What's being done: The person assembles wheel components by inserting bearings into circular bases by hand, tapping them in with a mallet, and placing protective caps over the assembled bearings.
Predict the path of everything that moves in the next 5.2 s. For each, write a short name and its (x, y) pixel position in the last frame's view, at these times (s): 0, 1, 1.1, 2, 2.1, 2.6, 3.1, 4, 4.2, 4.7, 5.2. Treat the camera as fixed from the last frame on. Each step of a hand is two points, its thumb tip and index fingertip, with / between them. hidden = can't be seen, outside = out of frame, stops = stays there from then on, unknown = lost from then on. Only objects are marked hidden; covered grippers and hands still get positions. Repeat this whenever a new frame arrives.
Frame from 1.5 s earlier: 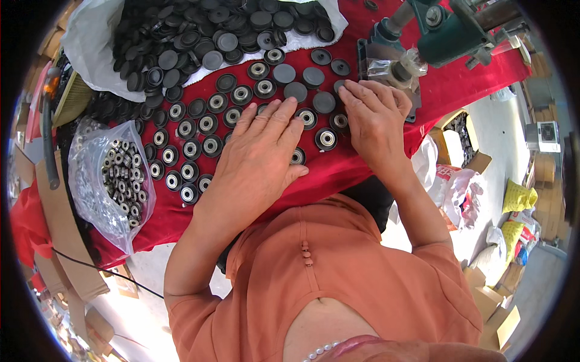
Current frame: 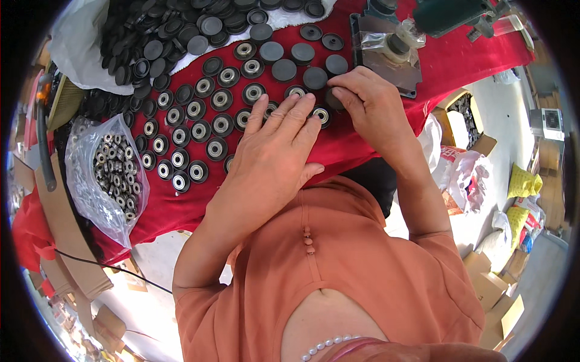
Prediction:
black round cap: (334, 100) hidden hidden (343, 90) stops
black round cap: hidden (336, 90) (334, 90) (325, 120) (320, 122) (324, 114) (323, 113) (323, 108) stops
black round cap: (261, 33) (261, 33) (261, 33) (261, 33) (261, 33) (261, 33) (261, 33) (261, 33) (261, 33) (279, 21) (302, 37)
left hand: (311, 167)/(315, 118) (338, 147)/(338, 108) (337, 148)/(336, 108) (308, 172)/(302, 135) (310, 171)/(306, 135) (319, 176)/(320, 138) (323, 171)/(324, 129) (322, 168)/(324, 128) (327, 167)/(328, 127) (319, 179)/(312, 141) (312, 176)/(302, 137)
right hand: (337, 90)/(334, 80) (353, 115)/(344, 88) (353, 113)/(344, 87) (330, 116)/(324, 108) (324, 120)/(317, 110) (337, 130)/(330, 106) (335, 129)/(327, 103) (338, 127)/(330, 99) (319, 52)/(315, 33) (271, 15)/(275, 14) (313, 44)/(305, 35)

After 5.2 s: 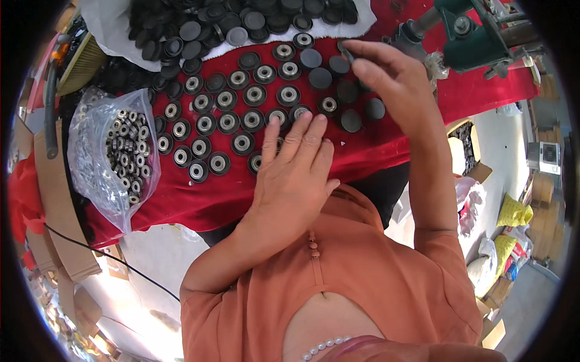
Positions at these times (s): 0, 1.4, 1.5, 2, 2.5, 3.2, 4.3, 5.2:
black round cap: (345, 52) (309, 33) (302, 42) stops
black round cap: hidden hidden hidden hidden hidden (296, 12) (283, 48) (285, 50)
left hand: (329, 184)/(327, 145) (320, 182)/(316, 145) (321, 183)/(316, 146) (321, 181)/(317, 144) (324, 178)/(321, 143) (315, 179)/(309, 145) (321, 183)/(316, 147) (309, 189)/(302, 154)
right hand: (355, 60)/(345, 50) (309, 33)/(311, 25) (309, 39)/(309, 34) (323, 54)/(317, 50) (328, 53)/(312, 48) (304, 18)/(307, 11) (296, 59)/(291, 53) (296, 45)/(299, 29)

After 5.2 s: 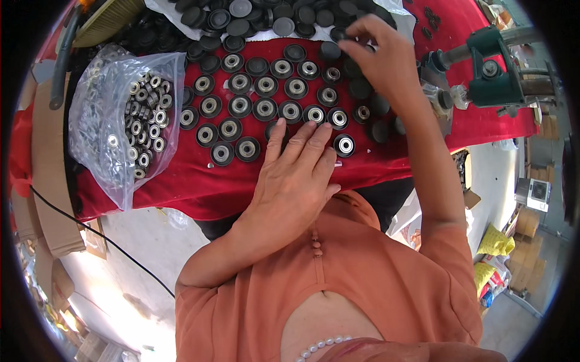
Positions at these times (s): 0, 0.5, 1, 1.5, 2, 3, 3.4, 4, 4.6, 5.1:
black round cap: (346, 38) (334, 71) stops
black round cap: hidden hidden hidden hidden (341, 28) (346, 93) (330, 93) (325, 92) (329, 93) (330, 95)
left hand: (330, 189)/(331, 153) (334, 189)/(336, 155) (335, 185)/(337, 150) (335, 195)/(336, 163) (331, 196)/(332, 164) (325, 176)/(322, 146) (328, 174)/(325, 142) (327, 159)/(329, 121) (338, 156)/(334, 115) (348, 166)/(337, 116)
right hand: (339, 49)/(345, 35) (345, 87)/(344, 84) (346, 94)/(341, 88) (324, 21)/(328, 14) (342, 28)/(346, 19) (353, 96)/(357, 81) (339, 92)/(341, 84) (346, 113)/(339, 97) (347, 117)/(344, 99) (312, 35)/(315, 32)

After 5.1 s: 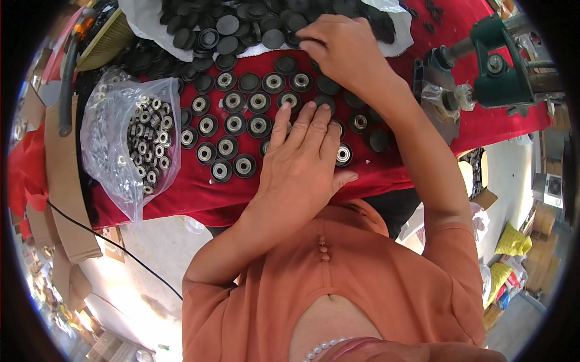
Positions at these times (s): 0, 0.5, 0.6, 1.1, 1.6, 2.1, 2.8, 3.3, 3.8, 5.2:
black round cap: (309, 39) (301, 40) (300, 46) (296, 81) (304, 83) (296, 79) stops
black round cap: hidden hidden hidden hidden hidden hidden (284, 60) (333, 128) (339, 122) (333, 127)
left hand: (346, 177)/(332, 127) (323, 176)/(314, 133) (317, 171)/(307, 128) (314, 154)/(302, 113) (315, 157)/(301, 117) (311, 157)/(298, 118) (308, 170)/(295, 133) (323, 184)/(317, 151) (326, 187)/(320, 156) (338, 195)/(342, 151)
right hand: (302, 44)/(307, 41) (307, 41)/(312, 39) (306, 49)/(311, 47) (302, 76)/(308, 74) (310, 83)/(310, 73) (304, 86)/(307, 74) (291, 59)/(288, 54) (347, 134)/(343, 126) (344, 140)/(337, 125) (339, 38)/(336, 26)

